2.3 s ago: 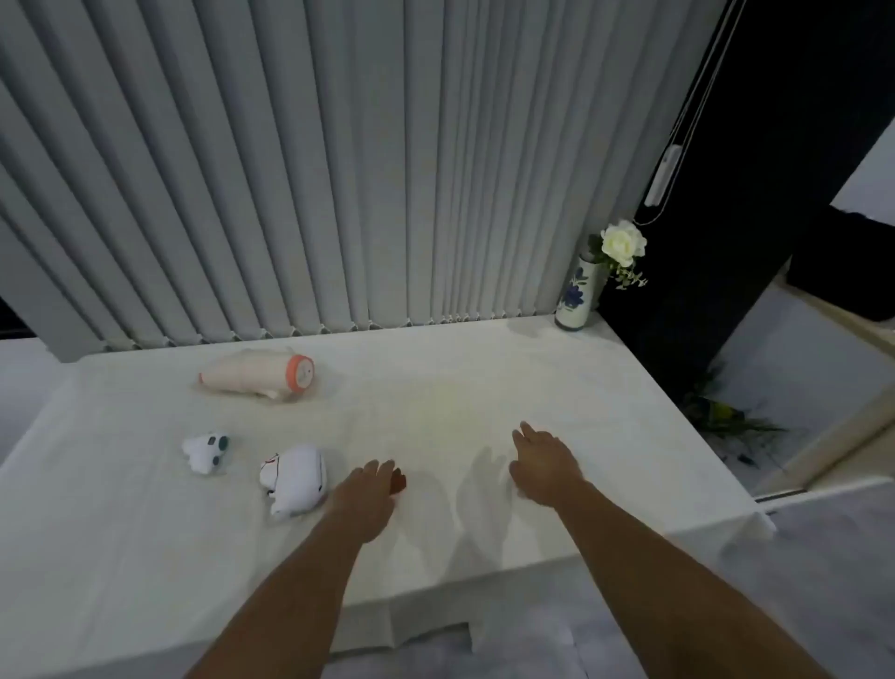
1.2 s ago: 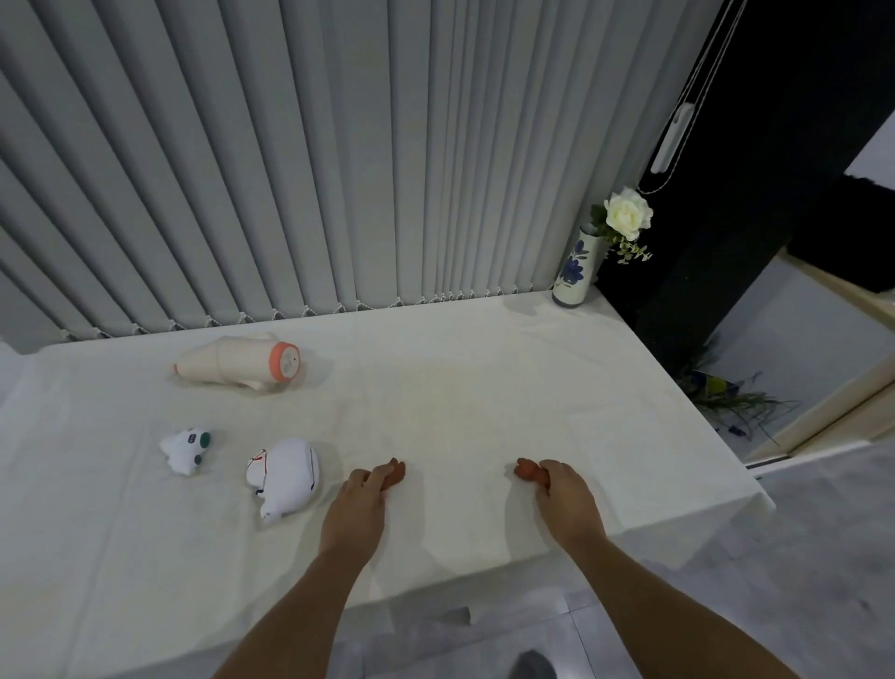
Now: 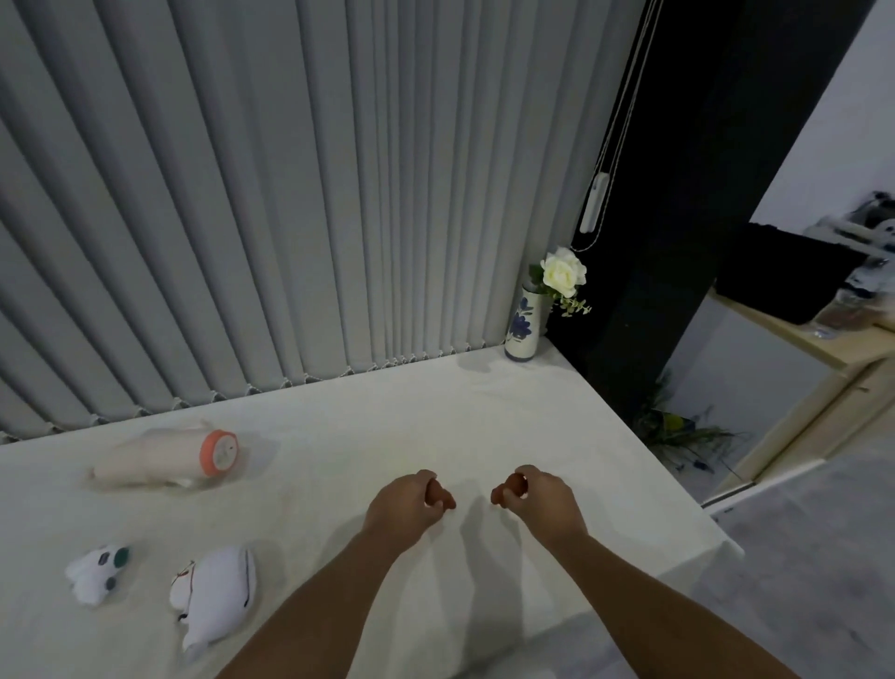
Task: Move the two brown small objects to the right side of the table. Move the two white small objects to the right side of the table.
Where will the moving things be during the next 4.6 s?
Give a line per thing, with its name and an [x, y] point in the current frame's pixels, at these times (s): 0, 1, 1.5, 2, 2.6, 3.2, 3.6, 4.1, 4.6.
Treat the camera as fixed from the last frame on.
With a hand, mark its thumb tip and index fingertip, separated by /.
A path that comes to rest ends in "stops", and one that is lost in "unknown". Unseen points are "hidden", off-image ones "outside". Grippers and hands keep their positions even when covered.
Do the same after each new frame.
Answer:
small brown figurine: [439, 496] [496, 453] stops
small brown figurine: [508, 490] [523, 461] stops
larger white cat figurine with ribbon: [215, 595] [215, 595] [215, 595] [215, 595] [215, 595] [215, 595] [215, 595] [215, 595] [201, 582]
left hand: [437, 500]/[436, 486] [498, 454]/[504, 436] [493, 454]/[503, 436] [492, 455]/[502, 437] [484, 460]/[484, 429] [391, 476]/[381, 444] [235, 524]/[229, 490] [91, 577]/[102, 537] [59, 599]/[103, 535]
right hand: [511, 491]/[514, 492] [524, 459]/[522, 444] [524, 464]/[516, 453] [519, 463]/[518, 454] [520, 459]/[522, 438] [444, 470]/[444, 436] [302, 514]/[312, 472] [151, 595]/[177, 541] [170, 641]/[185, 602]

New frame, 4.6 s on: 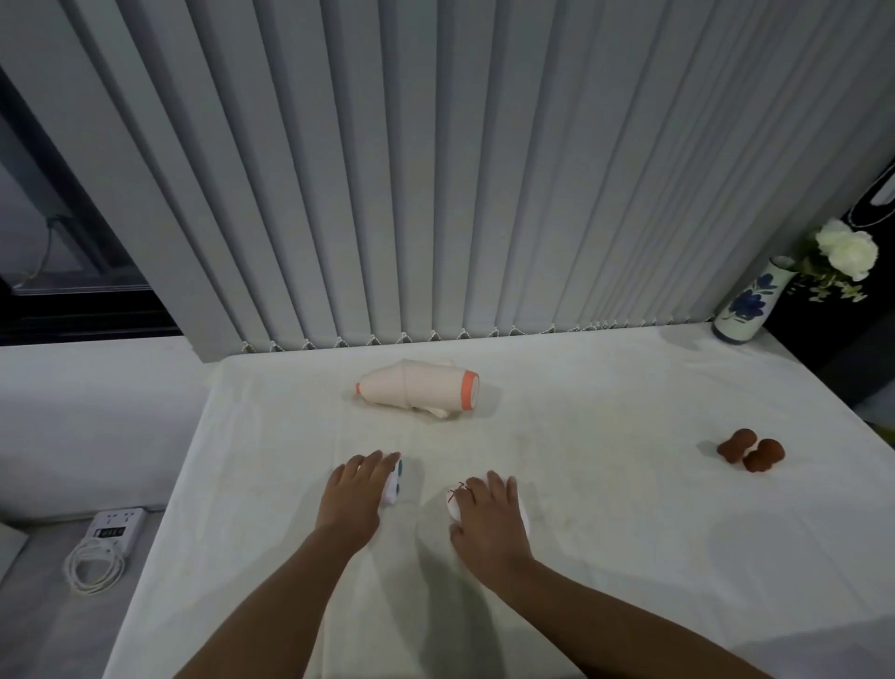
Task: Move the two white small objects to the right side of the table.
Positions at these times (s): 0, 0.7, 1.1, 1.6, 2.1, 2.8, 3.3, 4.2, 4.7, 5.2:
small white cat figurine: [392, 482] [394, 473] [406, 472] [426, 465] [460, 470] [550, 428] [605, 420] [606, 416] [610, 421] [602, 414]
larger white cat figurine with ribbon: [463, 504] [475, 492] [482, 493] [495, 492] [530, 484] [613, 438] [657, 430] [656, 421] stops
left hand: [367, 494]/[391, 448] [381, 487]/[393, 445] [400, 482]/[404, 441] [421, 477]/[420, 452] [458, 478]/[459, 453] [570, 432]/[553, 416] [629, 420]/[612, 422] [632, 408]/[628, 408] [629, 411]/[634, 399] [609, 408]/[608, 385]
right hand: [459, 550]/[463, 519] [482, 511]/[477, 486] [486, 512]/[490, 487] [508, 509]/[496, 487] [535, 481]/[537, 464] [627, 432]/[622, 419] [679, 428]/[665, 411] [679, 413]/[664, 399] stops

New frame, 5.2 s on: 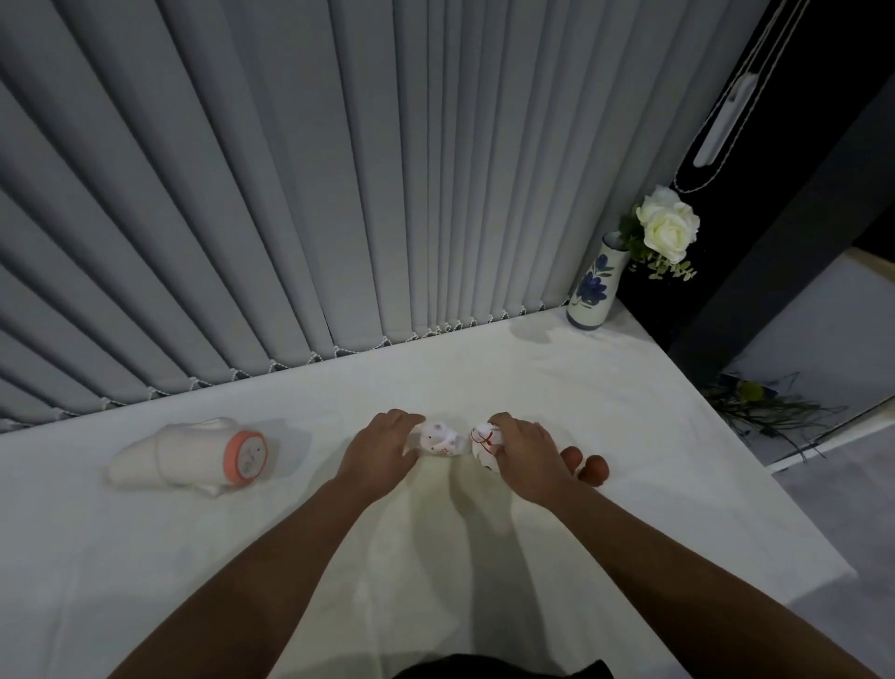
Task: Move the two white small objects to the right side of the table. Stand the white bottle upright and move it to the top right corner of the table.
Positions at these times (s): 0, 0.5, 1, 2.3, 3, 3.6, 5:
larger white cat figurine with ribbon: [487, 444] [512, 449] stops
white doll-shaped bottle with orange base: [192, 458] [192, 458] [182, 457] [211, 456] [219, 475] [214, 489] [364, 398]
left hand: [418, 448]/[421, 418] [245, 460]/[248, 437] [115, 515]/[110, 503] [138, 442]/[150, 453] [142, 458]/[144, 443] [165, 492]/[154, 465] [370, 406]/[351, 364]
right hand: [499, 447]/[490, 427] [355, 444]/[365, 402] [191, 471]/[209, 420] [206, 514]/[203, 459] [201, 480]/[221, 428] [192, 532]/[190, 484] [377, 419]/[364, 381]

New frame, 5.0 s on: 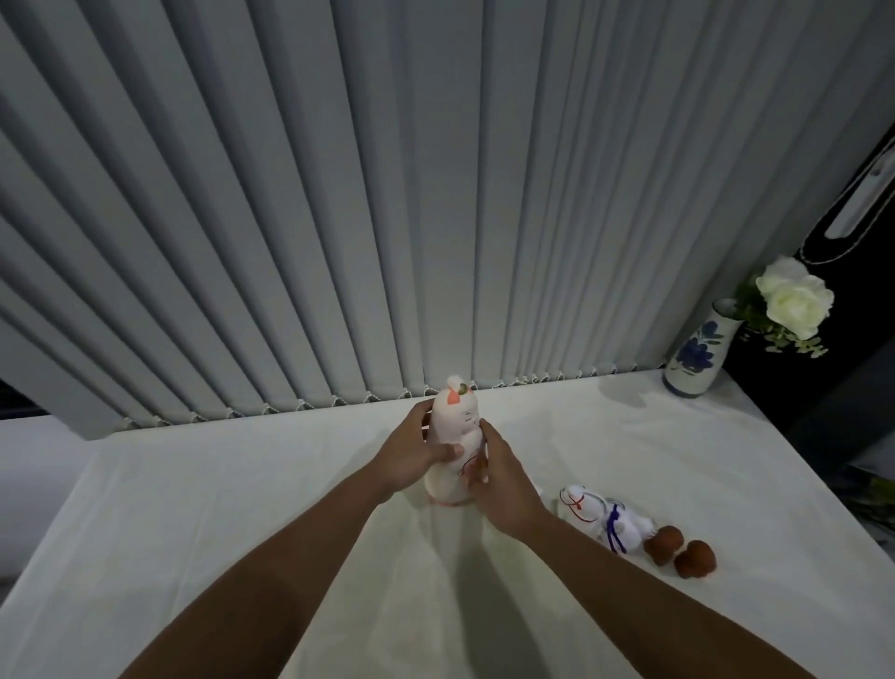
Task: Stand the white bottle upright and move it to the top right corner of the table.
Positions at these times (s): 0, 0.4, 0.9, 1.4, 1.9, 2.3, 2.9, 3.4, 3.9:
white doll-shaped bottle with orange base: [453, 441] [447, 440] [446, 439] [448, 437] [443, 435] [448, 413] [578, 364] [643, 351] [656, 340]
left hand: [465, 452]/[449, 407] [448, 447]/[444, 401] [434, 445]/[439, 404] [437, 457]/[446, 434] [424, 445]/[438, 431] [428, 423]/[436, 397] [570, 376]/[565, 352] [644, 354]/[633, 339] [654, 346]/[640, 333]
right hand: [469, 466]/[460, 426] [471, 458]/[475, 419] [457, 461]/[460, 417] [457, 464]/[464, 425] [444, 457]/[463, 433] [450, 438]/[461, 411] [586, 387]/[595, 356] [651, 370]/[653, 346] [659, 365]/[679, 338]

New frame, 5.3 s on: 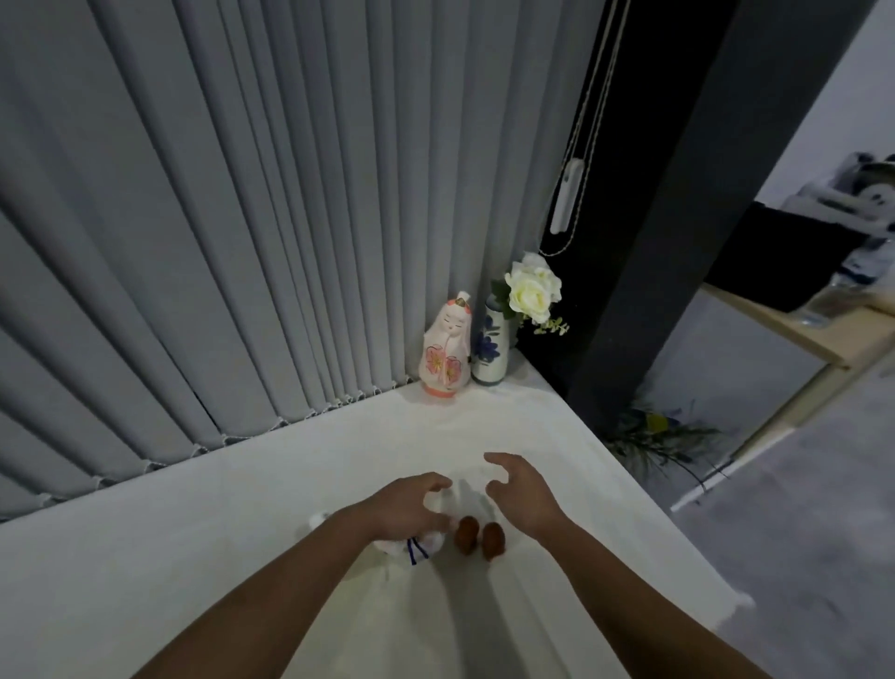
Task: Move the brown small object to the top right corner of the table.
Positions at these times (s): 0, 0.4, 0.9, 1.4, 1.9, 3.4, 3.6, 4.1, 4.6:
small brown figurine: [467, 535] [467, 535] [471, 534] [504, 499] [519, 477] [527, 406] stops
small brown figurine: [492, 540] [492, 541] [493, 541] [557, 483] [572, 439] [540, 396] stops
left hand: [455, 524]/[451, 482] [448, 555]/[468, 538] [457, 536]/[468, 533] [518, 505]/[504, 497] [534, 475]/[520, 469] [539, 407]/[533, 396] [539, 408]/[530, 394] [541, 415]/[521, 385] [516, 437]/[494, 414]
right hand: [494, 484]/[487, 456] [494, 530]/[495, 511] [494, 543]/[488, 548] [561, 488]/[562, 489] [585, 442]/[570, 437] [556, 394]/[535, 387] [555, 395]/[535, 388] [558, 393]/[540, 378] [561, 428]/[541, 401]

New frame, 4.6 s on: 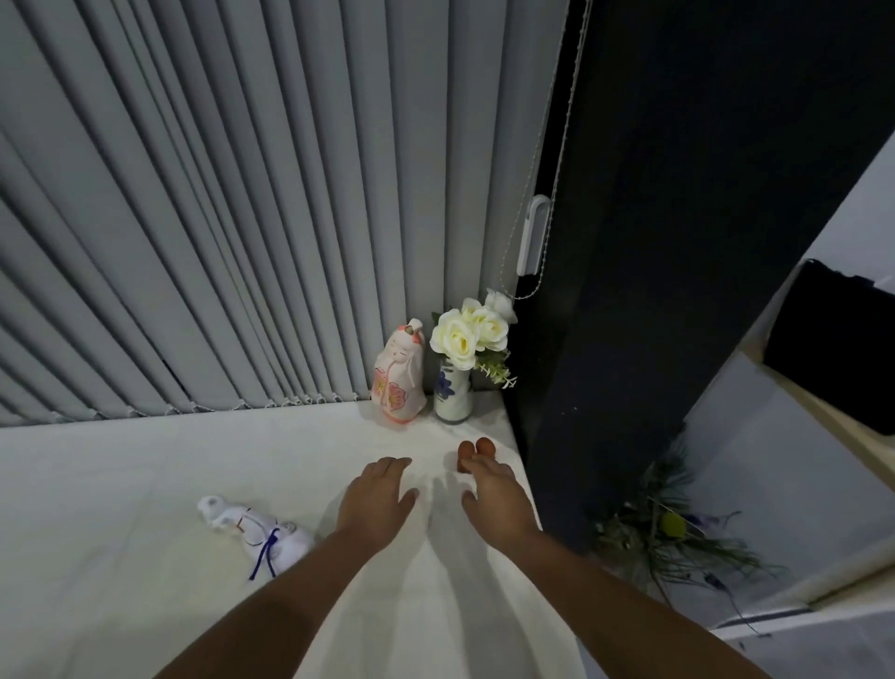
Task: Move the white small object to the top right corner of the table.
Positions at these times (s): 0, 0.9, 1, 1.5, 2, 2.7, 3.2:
small white cat figurine: [221, 512] [223, 517] [222, 517] [237, 515] [247, 509] [343, 449] [355, 440]
larger white cat figurine with ribbon: [275, 543] [274, 538] [271, 533] [272, 531] [274, 541] [391, 460] [398, 452]
left hand: [415, 486]/[407, 455] [187, 536]/[192, 504] [183, 537]/[190, 504] [204, 524]/[218, 496] [224, 512]/[233, 486] [328, 443]/[332, 423] [340, 435]/[346, 416]
right hand: [470, 492]/[460, 456] [262, 547]/[274, 520] [247, 542]/[261, 526] [239, 523]/[248, 514] [250, 535]/[254, 511] [387, 455]/[382, 432] [400, 446]/[393, 417]

